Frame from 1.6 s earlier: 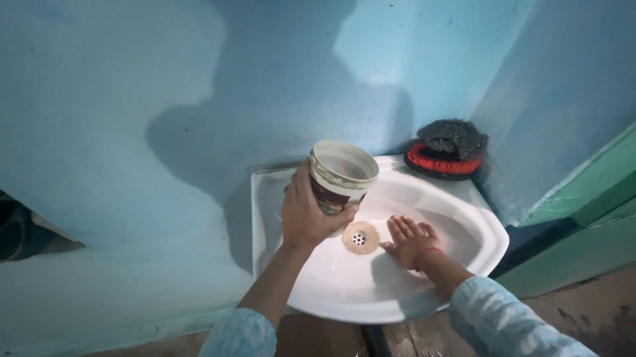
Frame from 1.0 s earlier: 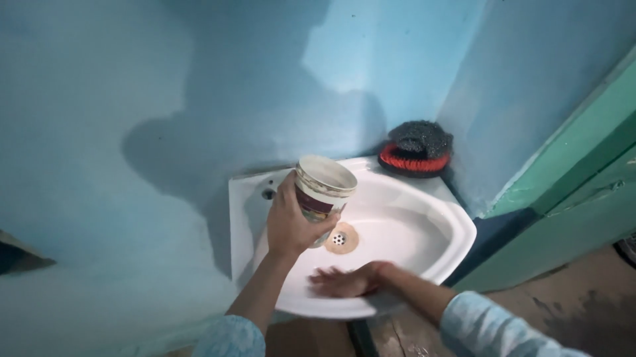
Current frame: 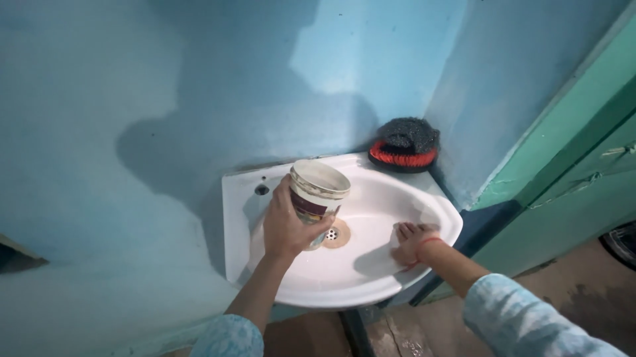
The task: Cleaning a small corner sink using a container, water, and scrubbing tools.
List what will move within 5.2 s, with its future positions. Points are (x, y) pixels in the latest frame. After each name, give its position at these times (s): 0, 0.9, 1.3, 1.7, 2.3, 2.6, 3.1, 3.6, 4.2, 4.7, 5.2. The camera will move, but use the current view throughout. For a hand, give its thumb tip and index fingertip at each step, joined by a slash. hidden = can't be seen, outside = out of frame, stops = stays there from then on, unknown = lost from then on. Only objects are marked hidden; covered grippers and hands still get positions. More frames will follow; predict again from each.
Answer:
white plastic container with maroon and yellow label: (315, 200) (315, 209) (318, 212) (314, 210) (303, 178) (290, 170) (296, 168) (301, 176) (314, 188) (319, 201) (317, 212)
left hand: (332, 218)/(290, 175) (334, 225)/(288, 183) (332, 232)/(293, 188) (333, 226)/(287, 187) (323, 195)/(268, 160) (313, 182)/(255, 155) (316, 178)/(261, 150) (319, 185)/(271, 156) (331, 198)/(284, 163) (336, 215)/(292, 176) (333, 234)/(295, 192)
right hand: (386, 262)/(390, 241) (389, 256)/(393, 255) (344, 271)/(344, 268) (368, 272)/(365, 272) (279, 253)/(271, 245) (292, 231)/(281, 214) (317, 205)/(313, 182) (347, 201)/(339, 173) (413, 218)/(390, 192) (361, 272)/(357, 261) (345, 277)/(346, 262)

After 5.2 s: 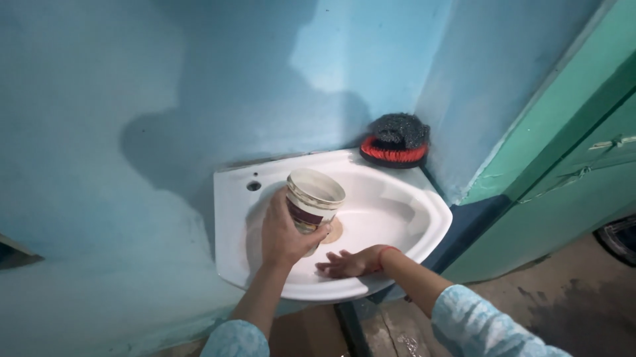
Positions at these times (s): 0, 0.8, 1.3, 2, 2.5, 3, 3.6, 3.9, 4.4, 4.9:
white plastic container with maroon and yellow label: (310, 207) (318, 208) (319, 208) (322, 212) stops
left hand: (327, 229)/(287, 187) (331, 229)/(294, 186) (333, 228)/(298, 186) (333, 233)/(300, 189) stops
right hand: (339, 272)/(340, 256) (370, 254)/(361, 233) (379, 250)/(360, 223) (371, 245)/(359, 226) (367, 240)/(357, 226) (366, 235)/(355, 221) (365, 242)/(357, 235) (363, 254)/(361, 237) (346, 254)/(348, 236) (341, 243)/(334, 238)

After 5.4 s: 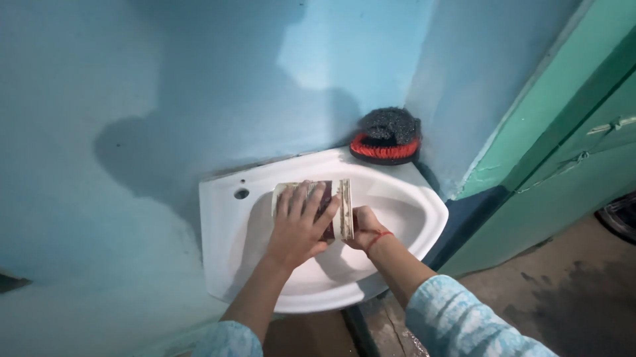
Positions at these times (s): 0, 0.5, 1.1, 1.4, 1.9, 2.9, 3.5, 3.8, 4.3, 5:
white plastic container with maroon and yellow label: (316, 208) (317, 210) (315, 209) (317, 209) (302, 202) (306, 205) (308, 206) (307, 208) (324, 214) (326, 210)
left hand: (328, 244)/(337, 197) (325, 243)/(341, 202) (324, 227)/(339, 207) (323, 227)/(341, 213) (322, 231)/(299, 185) (320, 232)/(285, 186) (321, 236)/(286, 189) (320, 231)/(283, 188) (306, 219)/(301, 200) (317, 226)/(317, 208)
right hand: (348, 210)/(332, 209) (345, 208)/(330, 207) (335, 202)/(322, 208) (332, 203)/(321, 208) (364, 216)/(362, 216) (334, 255)/(340, 227) (342, 251)/(345, 227) (342, 253)/(336, 228) (320, 239)/(341, 179) (330, 228)/(309, 196)

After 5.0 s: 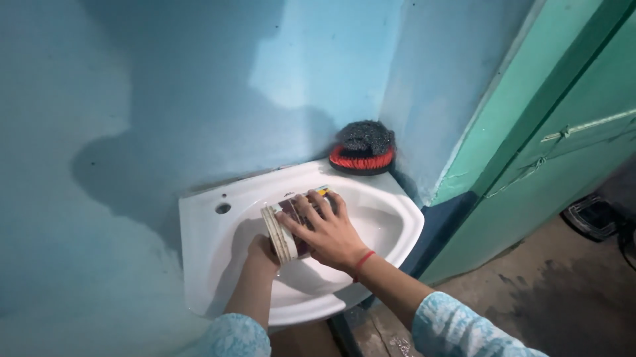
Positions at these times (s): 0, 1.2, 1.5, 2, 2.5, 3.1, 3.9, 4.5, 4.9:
white plastic container with maroon and yellow label: (299, 226) (325, 213) (320, 213) (318, 216) (307, 231) (304, 235) (307, 233) (312, 227) (309, 226)
left hand: (295, 240)/(295, 222) (287, 238)/(295, 228) (297, 267)/(285, 250) (296, 271)/(278, 248) (302, 304)/(288, 278) (280, 303)/(267, 277) (284, 292)/(274, 268) (299, 285)/(281, 261) (265, 247)/(274, 224)
right hand: (305, 243)/(281, 213) (313, 240)/(340, 184) (314, 245)/(343, 186) (311, 249)/(340, 189) (306, 268)/(322, 202) (306, 270)/(315, 206) (310, 267)/(320, 205) (314, 262)/(323, 201) (313, 262)/(321, 201)

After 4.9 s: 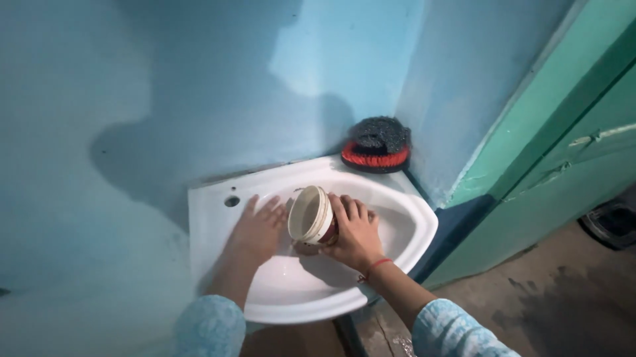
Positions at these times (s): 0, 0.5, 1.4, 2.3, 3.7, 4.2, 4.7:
white plastic container with maroon and yellow label: (320, 218) (319, 218) (318, 220) (341, 222) (337, 224) (330, 225) (324, 224)
left hand: (276, 237)/(285, 215) (257, 225)/(250, 192) (239, 243)/(229, 211) (357, 280)/(354, 282) (292, 243)/(295, 250) (306, 232)/(316, 225) (306, 227)/(317, 221)
right hand: (323, 254)/(334, 193) (319, 253)/(333, 193) (316, 258)/(331, 194) (343, 257)/(355, 193) (341, 247)/(338, 201) (336, 243)/(316, 221) (335, 243)/(305, 233)

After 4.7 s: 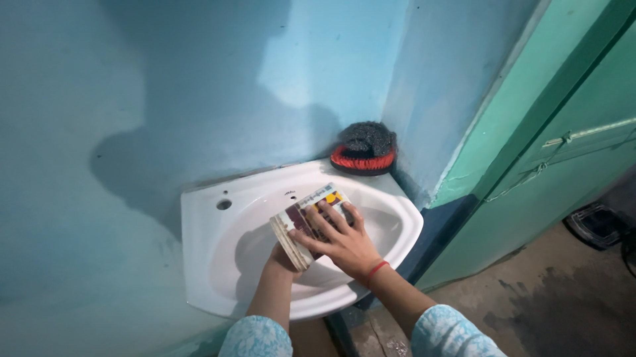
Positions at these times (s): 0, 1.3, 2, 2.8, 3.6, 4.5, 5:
white plastic container with maroon and yellow label: (311, 225) (339, 216) (281, 235) (270, 244) (272, 241) (265, 235) (266, 234)
left hand: (295, 230)/(307, 224) (275, 254)/(277, 239) (294, 244)/(283, 216) (285, 252)/(255, 218) (286, 251)/(253, 217) (280, 247)/(247, 216) (281, 246)/(247, 214)
right hand: (322, 243)/(292, 234) (340, 242)/(329, 199) (307, 226)/(310, 208) (294, 296)/(302, 277) (304, 283)/(320, 260) (325, 271)/(337, 246) (287, 307)/(278, 292)

